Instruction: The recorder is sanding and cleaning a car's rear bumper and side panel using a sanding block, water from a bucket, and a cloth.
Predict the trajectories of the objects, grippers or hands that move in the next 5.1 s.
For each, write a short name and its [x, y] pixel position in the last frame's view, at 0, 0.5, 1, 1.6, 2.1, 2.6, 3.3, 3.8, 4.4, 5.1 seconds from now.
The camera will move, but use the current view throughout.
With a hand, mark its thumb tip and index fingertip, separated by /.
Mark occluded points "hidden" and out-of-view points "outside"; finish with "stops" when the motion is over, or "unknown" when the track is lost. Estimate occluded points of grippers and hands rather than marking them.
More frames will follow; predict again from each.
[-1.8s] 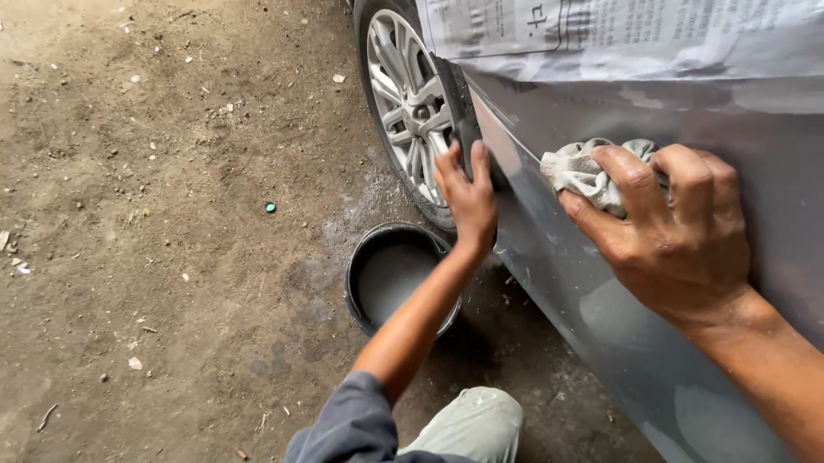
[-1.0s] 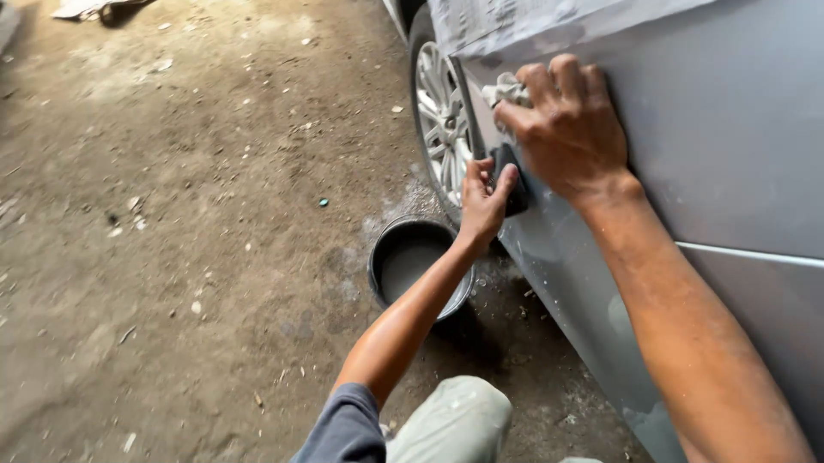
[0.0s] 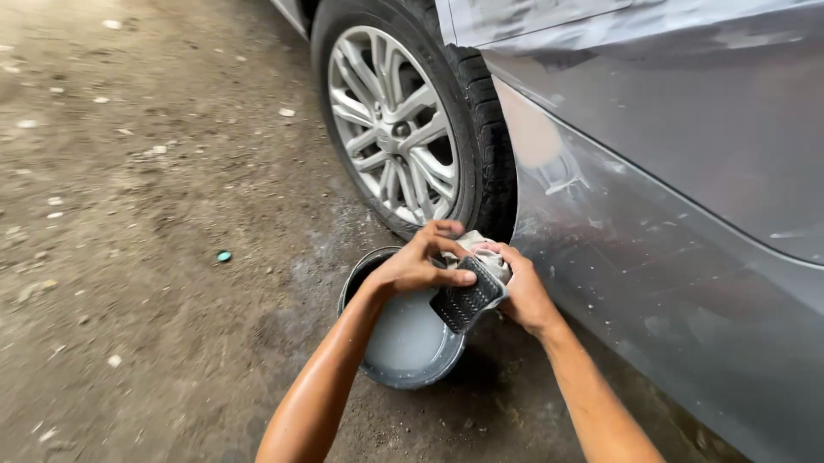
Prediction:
crumpled off-white cloth: [483, 255] [460, 201] [476, 185] [493, 201] [493, 196] [495, 190] [496, 189] [498, 193] stops
black sanding block with sandpaper: [467, 295] [477, 234] [559, 192] [561, 176] [574, 175] [538, 169] [504, 140] [515, 144] [518, 180] [518, 177]
left hand: [467, 281]/[466, 266] [471, 227]/[461, 227] [505, 201]/[480, 187] [509, 214]/[477, 201] [515, 208]/[485, 199] [519, 205]/[490, 192] stops
right hand: [477, 276]/[473, 254] [481, 242]/[501, 203] [555, 225]/[562, 172] [515, 184]/[505, 158] [518, 202]/[508, 170] [535, 179]/[522, 156] [502, 156]/[492, 131] [501, 158]/[491, 130] [527, 189]/[510, 163] [529, 194]/[511, 170]

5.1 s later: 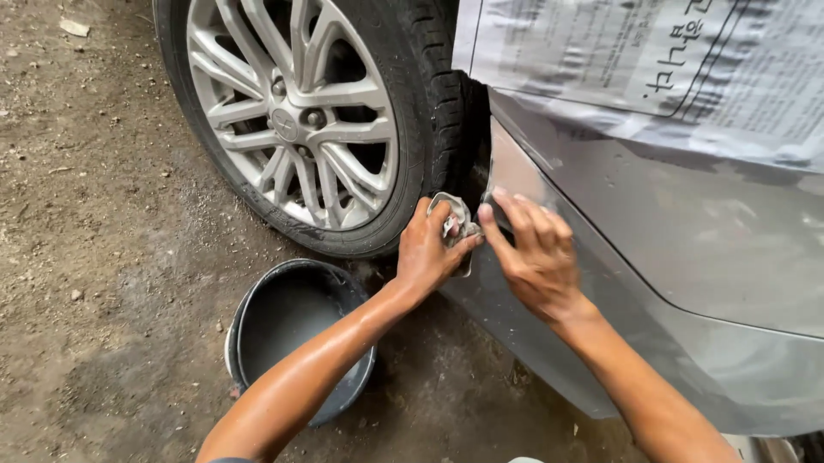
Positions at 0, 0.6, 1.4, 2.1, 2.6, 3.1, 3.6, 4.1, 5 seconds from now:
crumpled off-white cloth: [455, 224] [453, 224] [359, 287] hidden hidden hidden hidden hidden hidden
black sanding block with sandpaper: [502, 219] [499, 213] [424, 258] [530, 242] [524, 207] [581, 215] [603, 209] [514, 198] [317, 340]
left hand: [478, 237]/[450, 225] [475, 237]/[449, 222] [375, 287]/[367, 267] [295, 335]/[302, 310] [301, 343]/[307, 322] [308, 369]/[313, 349] [328, 380]/[333, 361] [348, 394]/[350, 377] [269, 343]/[260, 332]
right hand: [512, 238]/[497, 211] [499, 237]/[496, 204] [423, 282]/[433, 247] [518, 270]/[522, 234] [510, 219]/[506, 198] [544, 235]/[537, 210] [571, 237]/[546, 212] [535, 239]/[506, 211] [307, 350]/[318, 318]

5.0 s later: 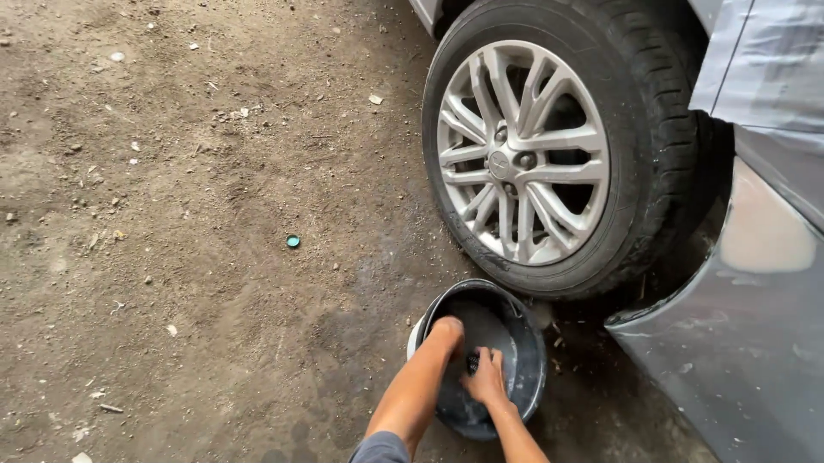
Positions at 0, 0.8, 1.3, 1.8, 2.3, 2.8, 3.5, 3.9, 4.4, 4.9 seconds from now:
black sanding block with sandpaper: [474, 363] [566, 347] [596, 359] [723, 269] [799, 284] [782, 281] [761, 278] [674, 366] [646, 417] [694, 424]
left hand: [436, 346]/[431, 334] [566, 326]/[571, 328] [586, 350]/[588, 334] [652, 357]/[662, 305] [641, 378]/[662, 306] [634, 378]/[656, 304] [631, 377]/[655, 307] [692, 304]/[682, 245] [776, 364]/[759, 285] [819, 353]/[796, 266]
right hand: [463, 369]/[479, 343] [543, 357]/[568, 334] [585, 376]/[602, 349] [725, 298]/[722, 272] [770, 302]/[760, 278] [775, 311]/[761, 283] [742, 291]/[736, 267] [659, 397]/[662, 366] [641, 448]/[638, 419] [686, 457]/[682, 422]

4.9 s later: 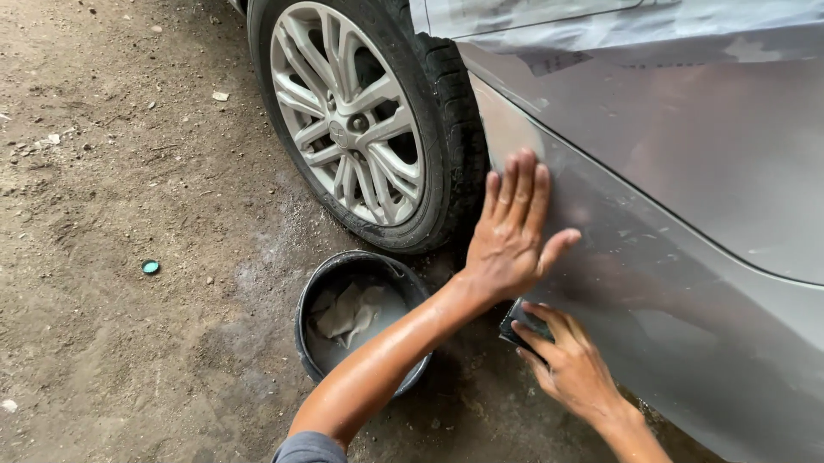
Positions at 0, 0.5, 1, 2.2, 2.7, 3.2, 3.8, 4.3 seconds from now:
black sanding block with sandpaper: [524, 325] [567, 252] [505, 192] [551, 195] [509, 180] [524, 187] [506, 177] [561, 193]
left hand: [573, 233]/[534, 163] [526, 245]/[514, 188] [500, 242]/[484, 201] [491, 239]/[491, 218] [489, 244]/[491, 220] [490, 253]/[489, 217] [488, 257]/[487, 215] [486, 264]/[484, 213]
right hand: [523, 356]/[514, 327] [557, 284]/[554, 256] [511, 197]/[502, 182] [513, 198]/[507, 189] [498, 198]/[489, 187] [525, 194]/[519, 189] [512, 188]/[504, 176] [535, 198]/[531, 181]

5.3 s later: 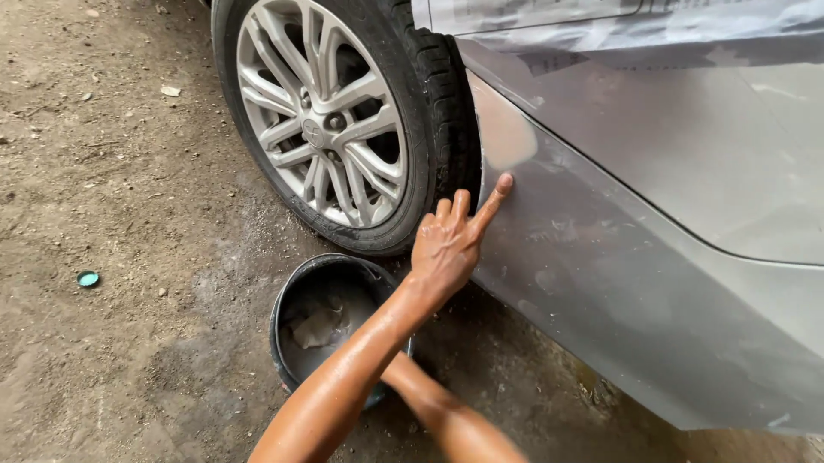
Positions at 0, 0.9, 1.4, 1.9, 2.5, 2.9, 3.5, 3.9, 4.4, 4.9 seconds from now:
crumpled off-white cloth: [318, 323] [318, 323] [318, 323] [318, 323] [318, 323] [347, 335] [385, 306] [379, 347] [380, 332] [528, 270]
black sanding block with sandpaper: hidden [556, 177] [576, 176] [477, 279] [388, 333] [378, 330] hidden hidden hidden [370, 327]
left hand: [467, 227]/[508, 175] [487, 247]/[476, 201] [451, 242]/[442, 214] [458, 215]/[494, 159] [363, 268]/[363, 247] [317, 355]/[320, 341] [387, 281]/[373, 278] [395, 314]/[377, 317] [379, 295]/[368, 286] [404, 241]/[392, 245]
right hand: [371, 346]/[375, 330] [509, 191]/[514, 178] [529, 191]/[527, 175] [457, 290]/[467, 259] [379, 345]/[380, 320] [370, 339]/[376, 321] [397, 291]/[375, 289] [368, 350]/[349, 344] [352, 335]/[355, 321] [511, 279]/[516, 241]

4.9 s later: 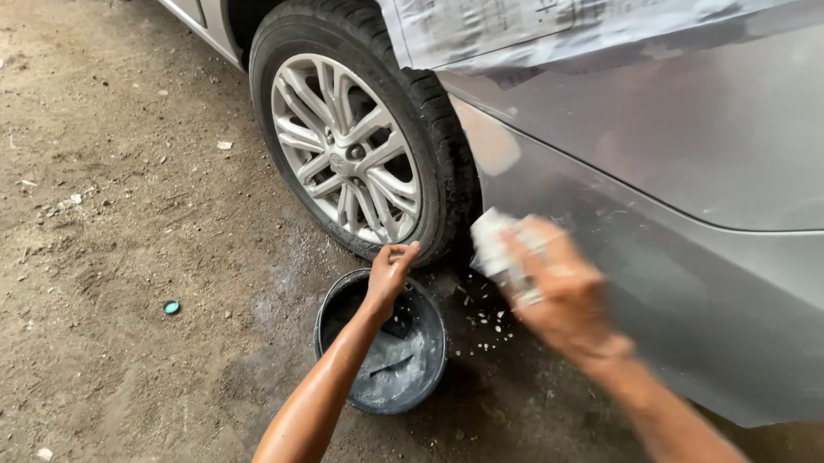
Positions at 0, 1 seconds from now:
crumpled off-white cloth: [505, 255] [363, 283]
left hand: [416, 246]/[409, 252] [359, 264]/[359, 248]
right hand: [505, 268]/[504, 232] [435, 299]/[439, 286]

